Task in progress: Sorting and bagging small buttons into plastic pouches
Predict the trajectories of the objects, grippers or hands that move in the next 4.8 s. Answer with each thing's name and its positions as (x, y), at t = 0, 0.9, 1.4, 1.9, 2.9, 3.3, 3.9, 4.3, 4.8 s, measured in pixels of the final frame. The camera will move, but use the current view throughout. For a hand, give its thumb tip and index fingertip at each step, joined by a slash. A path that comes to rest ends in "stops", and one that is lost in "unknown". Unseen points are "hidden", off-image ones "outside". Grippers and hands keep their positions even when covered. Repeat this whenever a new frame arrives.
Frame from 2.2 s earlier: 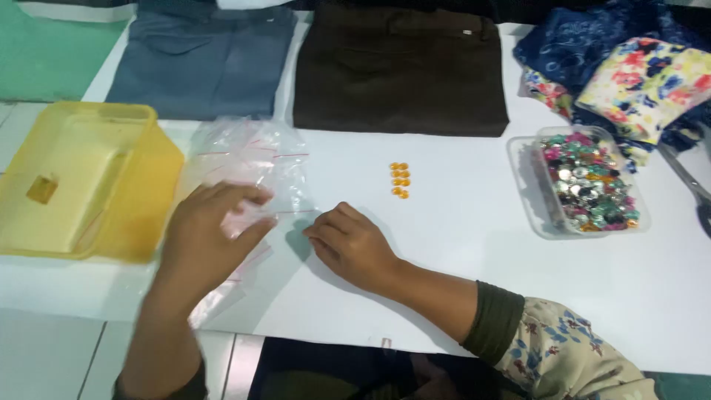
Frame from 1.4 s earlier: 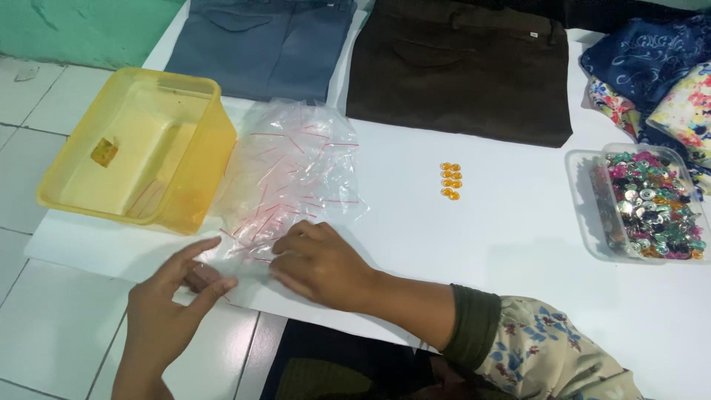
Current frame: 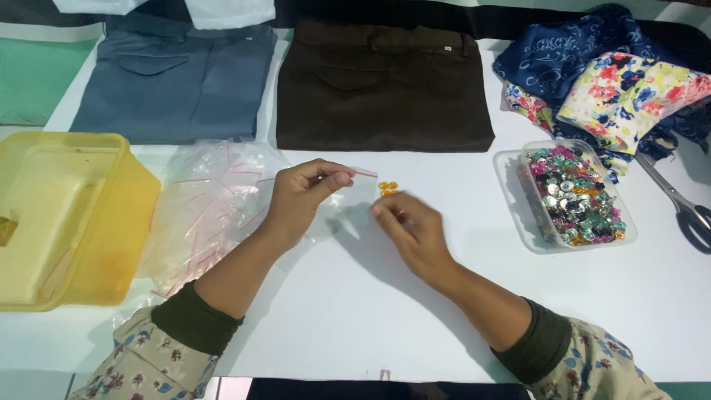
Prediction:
small clear zip pouch: (347, 198) (349, 234) (345, 247) (346, 246) (361, 228) (363, 232) (358, 227) (362, 221) (357, 216)
left hand: (350, 175)/(353, 170) (371, 222)/(355, 216) (366, 224)/(365, 213) (365, 240)/(368, 202) (364, 216)/(359, 224) (355, 221)/(345, 231) (348, 212)/(336, 225) (371, 242)/(372, 197) (366, 244)/(372, 191)
right hand: (377, 207)/(371, 214) (375, 211)/(372, 209) (375, 212)/(370, 211) (376, 212)/(370, 213) (376, 215)/(373, 216) (375, 217)/(370, 218) (363, 229)/(363, 227) (369, 221)/(369, 222) (375, 216)/(370, 217)

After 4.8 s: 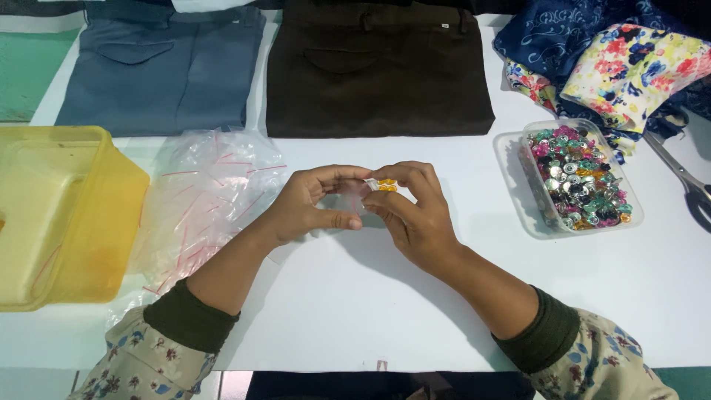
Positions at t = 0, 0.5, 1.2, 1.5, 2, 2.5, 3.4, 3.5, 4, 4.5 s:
orange button: hidden hidden (393, 201) (394, 184) (372, 198) hidden hidden hidden hidden hidden
orange button: hidden hidden (385, 200) (385, 200) (385, 198) (384, 196) (373, 195) (371, 196) hidden hidden
left hand: (363, 229)/(369, 175) (364, 227)/(363, 182) (367, 216)/(364, 176) (368, 213)/(364, 173) (374, 222)/(373, 181) stops
right hand: (372, 200)/(367, 201) (381, 193)/(378, 182) (397, 205)/(398, 196) (390, 185)/(395, 180) (372, 200)/(369, 186) (387, 196)/(388, 189) (374, 197)/(373, 186) (373, 200)/(370, 188) (389, 188)/(388, 182) (389, 196)/(389, 188)

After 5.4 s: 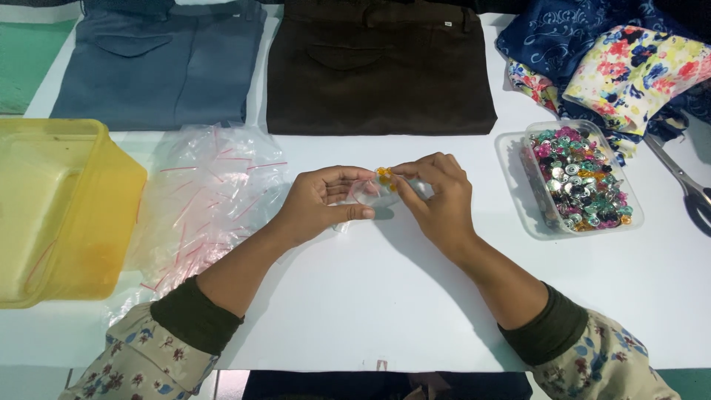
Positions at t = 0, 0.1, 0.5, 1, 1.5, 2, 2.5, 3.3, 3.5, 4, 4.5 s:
orange button: (392, 188) (392, 188) (392, 187) (395, 182) (376, 193) hidden hidden hidden hidden hidden hidden
orange button: (391, 179) (391, 179) (391, 179) (392, 178) (392, 178) (393, 178) (391, 180) (372, 193) hidden hidden hidden
right hand: (395, 179)/(394, 171) (394, 182)/(394, 174) (396, 190)/(399, 182) (390, 183)/(400, 181) (376, 198)/(381, 190) (398, 177)/(396, 170) (398, 186)/(398, 179) (375, 198)/(373, 185) (382, 191)/(378, 178) (392, 190)/(386, 178) (393, 190)/(390, 183)

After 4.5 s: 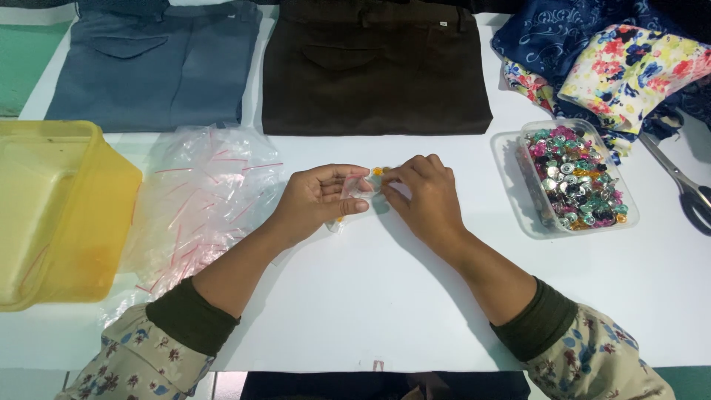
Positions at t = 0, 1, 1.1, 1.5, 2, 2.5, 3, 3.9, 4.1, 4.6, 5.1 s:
orange button: (383, 181) (365, 191) hidden hidden hidden hidden hidden hidden hidden hidden hidden
orange button: (386, 171) (386, 171) (386, 171) (386, 171) (387, 177) (378, 180) (363, 190) hidden hidden hidden hidden
orange button: (378, 171) (378, 171) (378, 171) (378, 171) (378, 171) (378, 171) (378, 171) (379, 181) (379, 185) (372, 182) (362, 189)
right hand: (390, 189)/(387, 182) (370, 196)/(365, 183) (383, 185)/(374, 174) (398, 180)/(389, 165) (394, 184)/(394, 178) (383, 185)/(384, 177) (371, 196)/(366, 187) (387, 192)/(381, 184) (385, 192)/(381, 186) (377, 186)/(372, 181) (377, 192)/(366, 187)

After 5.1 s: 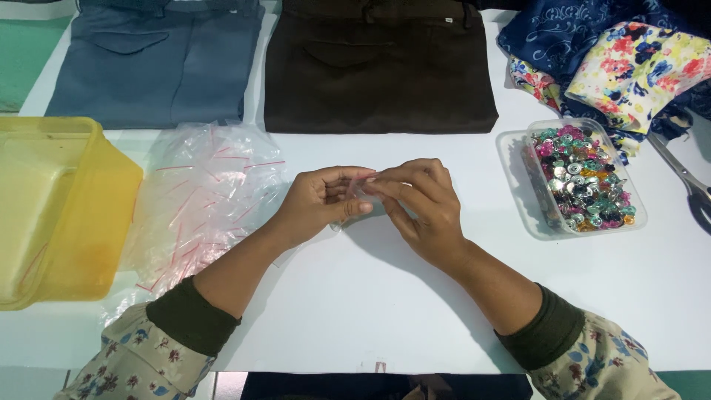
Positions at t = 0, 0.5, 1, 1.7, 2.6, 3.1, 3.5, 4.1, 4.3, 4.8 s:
small clear zip pouch: (354, 198) (359, 201) (367, 208) (348, 175) outside outside (63, 255) (30, 271) (30, 271) hidden
left hand: (371, 207)/(373, 173) (362, 189)/(380, 180) (377, 217)/(383, 202) (337, 171)/(337, 161) outside outside (25, 246)/(27, 237) outside outside (352, 199)/(355, 186)
right hand: (379, 190)/(368, 186) (370, 198)/(372, 198) (383, 190)/(382, 192) (327, 191)/(339, 183) outside (1, 225)/outside (76, 253)/(86, 243) (0, 223)/(22, 216) (2, 194)/outside (404, 190)/(399, 182)

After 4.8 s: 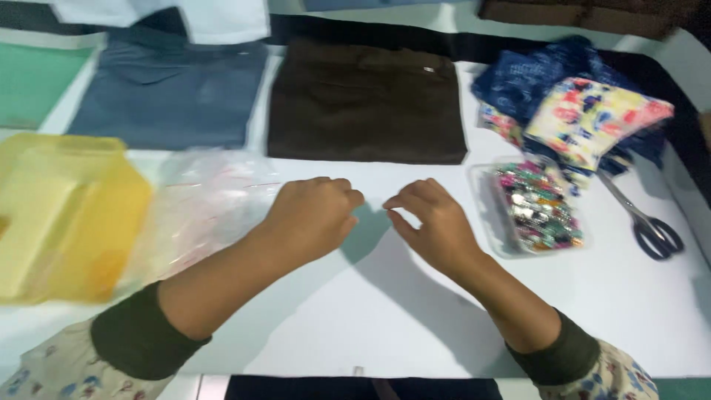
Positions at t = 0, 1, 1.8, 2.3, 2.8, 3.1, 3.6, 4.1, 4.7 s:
orange button: hidden hidden (541, 198) (541, 197) (541, 197) (545, 195) (510, 162) (372, 198) (361, 190)
orange button: hidden hidden hidden hidden hidden (556, 194) (547, 184) (388, 203) (372, 192)
left hand: (347, 219)/(350, 209) (537, 206)/(541, 194) (540, 205)/(541, 194) (541, 203)/(542, 196) (542, 203)/(542, 195) (547, 198)/(546, 191) (509, 170)/(510, 160) (370, 202)/(370, 197) (357, 194)/(360, 188)
right hand: (392, 213)/(388, 206) (565, 209)/(563, 194) (553, 202)/(555, 193) (551, 204)/(554, 194) (548, 205)/(555, 195) (553, 198)/(562, 192) (547, 183)/(550, 183) (387, 209)/(392, 201) (372, 200)/(375, 191)

